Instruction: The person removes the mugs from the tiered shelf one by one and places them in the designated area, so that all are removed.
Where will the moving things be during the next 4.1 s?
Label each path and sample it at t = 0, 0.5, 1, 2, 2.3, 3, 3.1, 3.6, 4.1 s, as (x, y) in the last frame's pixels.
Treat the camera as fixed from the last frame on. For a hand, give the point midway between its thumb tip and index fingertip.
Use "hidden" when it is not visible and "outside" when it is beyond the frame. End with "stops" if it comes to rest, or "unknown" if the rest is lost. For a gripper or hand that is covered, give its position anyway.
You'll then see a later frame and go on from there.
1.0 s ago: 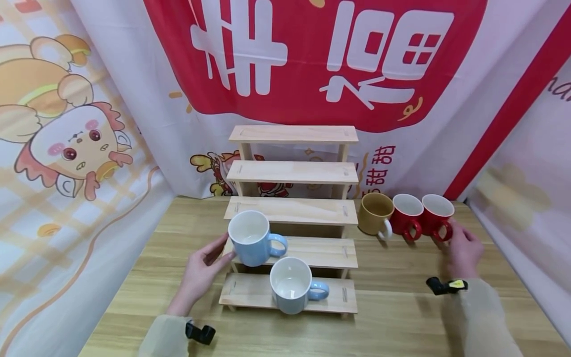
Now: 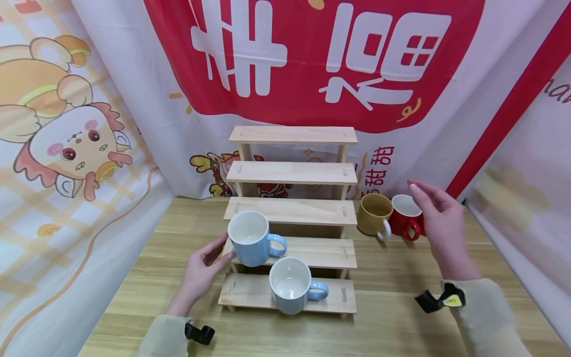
light blue mug: (251, 239) (251, 239) (251, 239) (251, 240) (250, 240) (257, 230) (259, 225) (277, 217) (304, 221)
right hand: (407, 183) (346, 203) (295, 224) (269, 240) (269, 239) (276, 230) (279, 227) (298, 219) (325, 225)

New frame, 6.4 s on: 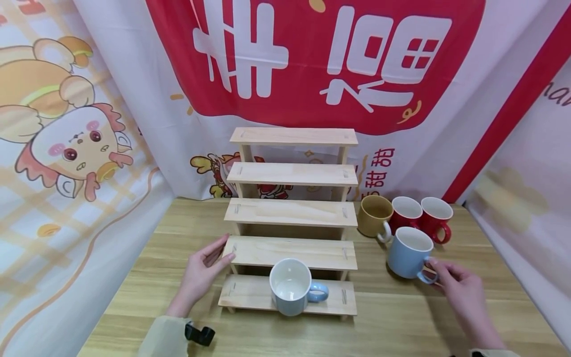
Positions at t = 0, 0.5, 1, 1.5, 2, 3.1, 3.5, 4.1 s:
right hand: (421, 260) (418, 258) (418, 257) (414, 266) (416, 263) (365, 238) (336, 251) (311, 273)

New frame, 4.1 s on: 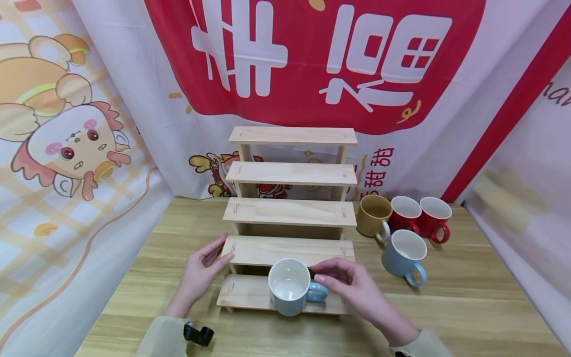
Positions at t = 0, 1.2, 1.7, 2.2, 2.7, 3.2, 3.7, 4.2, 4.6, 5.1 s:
light blue mug: (290, 287) (292, 287) (294, 288) (294, 286) (313, 271) (353, 246) (403, 224) (438, 221) (449, 229) (459, 237)
right hand: (310, 273) (311, 286) (313, 285) (315, 286) (336, 269) (378, 250) (426, 236) (462, 236) (470, 244) (477, 254)

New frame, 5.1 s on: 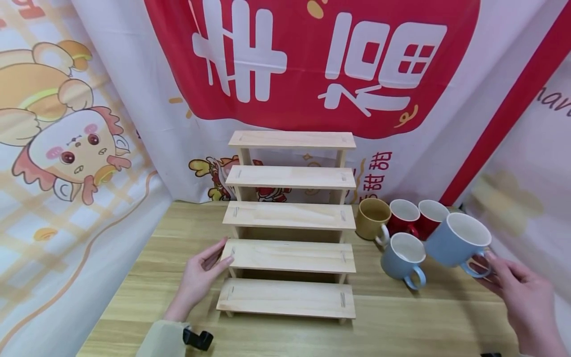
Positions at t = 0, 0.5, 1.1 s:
light blue mug: (458, 240) (455, 250) (440, 251)
right hand: (476, 256) (472, 265) (450, 263)

